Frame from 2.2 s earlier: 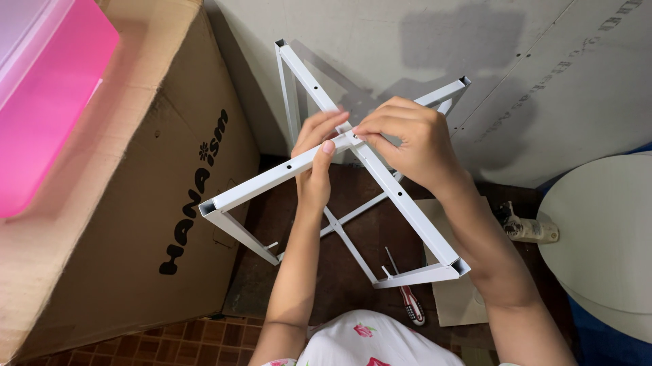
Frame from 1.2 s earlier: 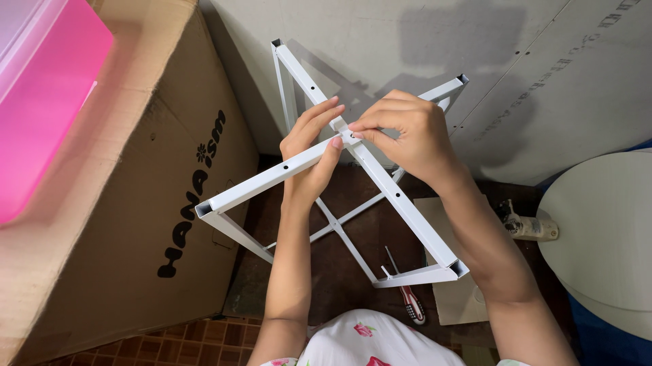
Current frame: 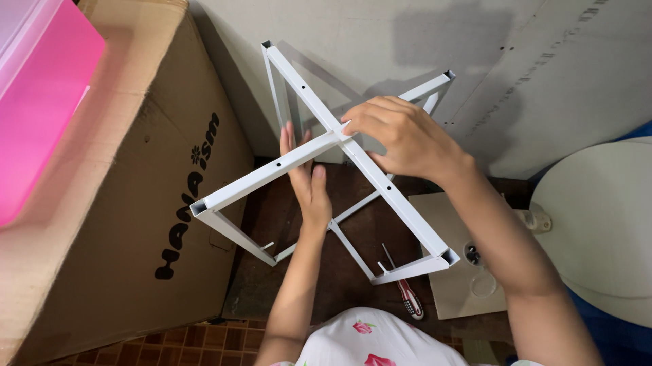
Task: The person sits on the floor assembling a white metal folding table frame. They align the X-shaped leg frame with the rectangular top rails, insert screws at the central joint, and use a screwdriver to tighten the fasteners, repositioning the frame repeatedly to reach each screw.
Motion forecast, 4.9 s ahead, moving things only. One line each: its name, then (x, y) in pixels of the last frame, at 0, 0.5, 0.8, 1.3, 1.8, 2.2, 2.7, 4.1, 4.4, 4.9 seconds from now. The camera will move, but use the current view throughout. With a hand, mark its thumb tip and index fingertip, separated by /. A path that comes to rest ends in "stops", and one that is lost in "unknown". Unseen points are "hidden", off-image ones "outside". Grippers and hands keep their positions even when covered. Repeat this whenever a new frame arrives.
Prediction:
white metal table frame: (337, 171) (331, 174) (336, 179) (407, 196) (384, 219) (389, 223) (374, 208) (381, 203) (383, 206) (353, 214)
left hand: (322, 165)/(285, 130) (329, 277)/(322, 249) (303, 287)/(307, 275) (295, 285)/(308, 265) (211, 308)/(243, 255) (234, 323)/(263, 232) (403, 339)/(394, 242) (347, 250)/(348, 242) (346, 245)/(346, 242) (341, 243)/(342, 241)
right hand: (360, 150)/(352, 132) (331, 143)/(342, 128) (353, 125)/(373, 111) (526, 127)/(542, 128) (525, 215)/(539, 207) (491, 256)/(495, 251) (435, 261)/(418, 251) (359, 242)/(339, 236) (356, 239)/(337, 235) (349, 301)/(339, 292)

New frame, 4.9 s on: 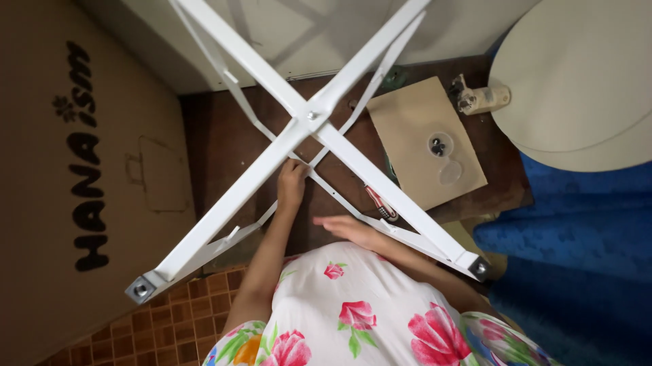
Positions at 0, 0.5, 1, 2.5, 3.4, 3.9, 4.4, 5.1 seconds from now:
white metal table frame: (311, 137) (307, 141) (320, 141) (352, 155) (355, 150) stops
left hand: (306, 171)/(306, 168) (308, 169)/(307, 165) (307, 168)/(306, 163) (321, 194)/(314, 176) stops
right hand: (327, 225)/(316, 220) (432, 174)/(428, 171) (432, 142)/(432, 140) (313, 172)/(310, 169) stops

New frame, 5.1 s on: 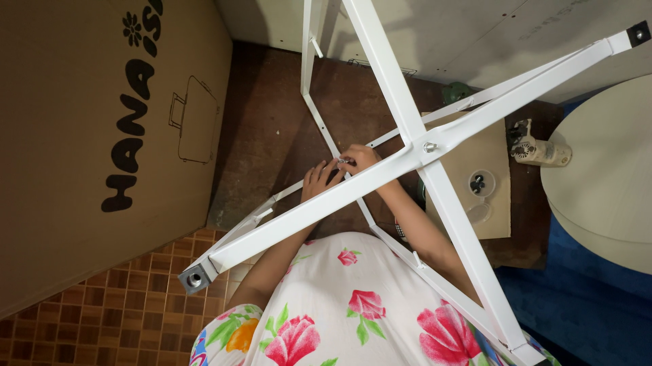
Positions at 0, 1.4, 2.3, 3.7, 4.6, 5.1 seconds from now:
left hand: (342, 186)/(344, 169) (344, 188)/(344, 169) (346, 188)/(345, 168) (345, 188)/(344, 168) (344, 188)/(344, 168) (332, 180)/(330, 172)

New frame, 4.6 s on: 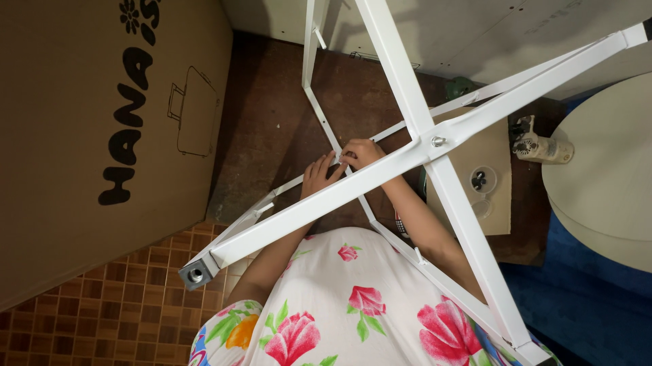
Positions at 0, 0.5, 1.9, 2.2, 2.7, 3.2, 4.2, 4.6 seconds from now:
white metal table frame: (395, 150) (396, 150) (379, 113) (379, 114) (383, 121) (389, 156) (396, 214) (420, 227)
left hand: (345, 182)/(345, 162) (332, 174)/(331, 166) (330, 160)/(337, 151) (330, 161)/(339, 151) (357, 192)/(366, 184) (426, 249)/(423, 234) (495, 335)/(483, 301) outside/(500, 328)
right hand: (342, 158)/(343, 154) (344, 158)/(341, 150) (385, 248)/(392, 225) (413, 260)/(412, 244) (447, 265)/(450, 250) (499, 180)/(491, 111) outside outside

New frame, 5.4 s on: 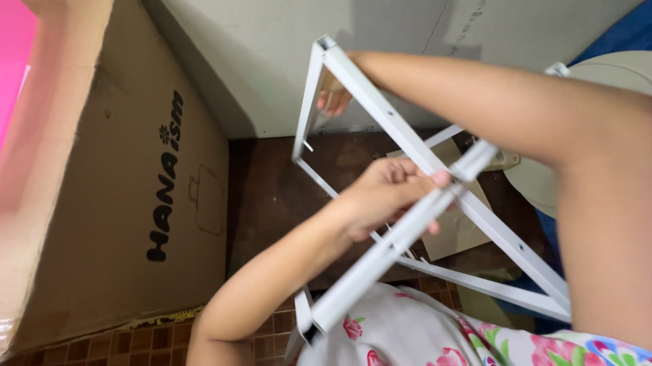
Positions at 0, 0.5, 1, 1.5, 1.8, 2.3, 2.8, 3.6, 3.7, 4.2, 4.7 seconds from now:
white metal table frame: (413, 198) (375, 162) (363, 162) (347, 155) (346, 157) (343, 159) (327, 166) (341, 151) stops
flag-patterned screwdriver: (398, 231) (398, 231) (398, 231) (405, 226) (405, 227) (501, 234) (586, 117) outside outside outside outside
small silver screw: (457, 188) (457, 188) (457, 188) (457, 188) (457, 188) (457, 188) (457, 188) (457, 188) (457, 188) (347, 116) (353, 112)
left hand: (440, 173)/(447, 189) (366, 128)/(385, 146) (353, 160)/(366, 151) (333, 160)/(347, 155) (341, 177)/(356, 154) (337, 173)/(350, 148) (311, 167)/(309, 136) (328, 152)/(330, 117) stops
right hand: (311, 90)/(314, 99) (398, 86)/(379, 63) (483, 142)/(477, 135) (413, 243)/(412, 232) (417, 249)/(417, 237) (496, 240)/(516, 232) outside/(616, 123) outside outside (480, 10)/outside outside

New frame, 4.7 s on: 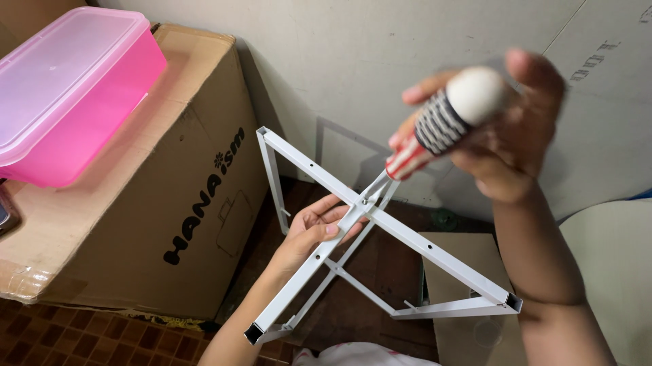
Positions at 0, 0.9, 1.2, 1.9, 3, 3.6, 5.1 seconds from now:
flag-patterned screwdriver: (433, 132) (402, 110) (388, 104) (411, 111) (404, 114) (403, 113) (399, 123)
left hand: (336, 225)/(352, 192) (336, 227)/(352, 191) (336, 225)/(352, 189) (366, 209)/(373, 209) (362, 209)/(369, 208) (363, 211)/(367, 209) (362, 210)/(366, 202)
right hand: (453, 148)/(503, 60) (400, 113)/(438, 21) (388, 106)/(420, 16) (412, 121)/(445, 31) (430, 110)/(428, 38) (417, 101)/(418, 42) (414, 100)/(417, 56)

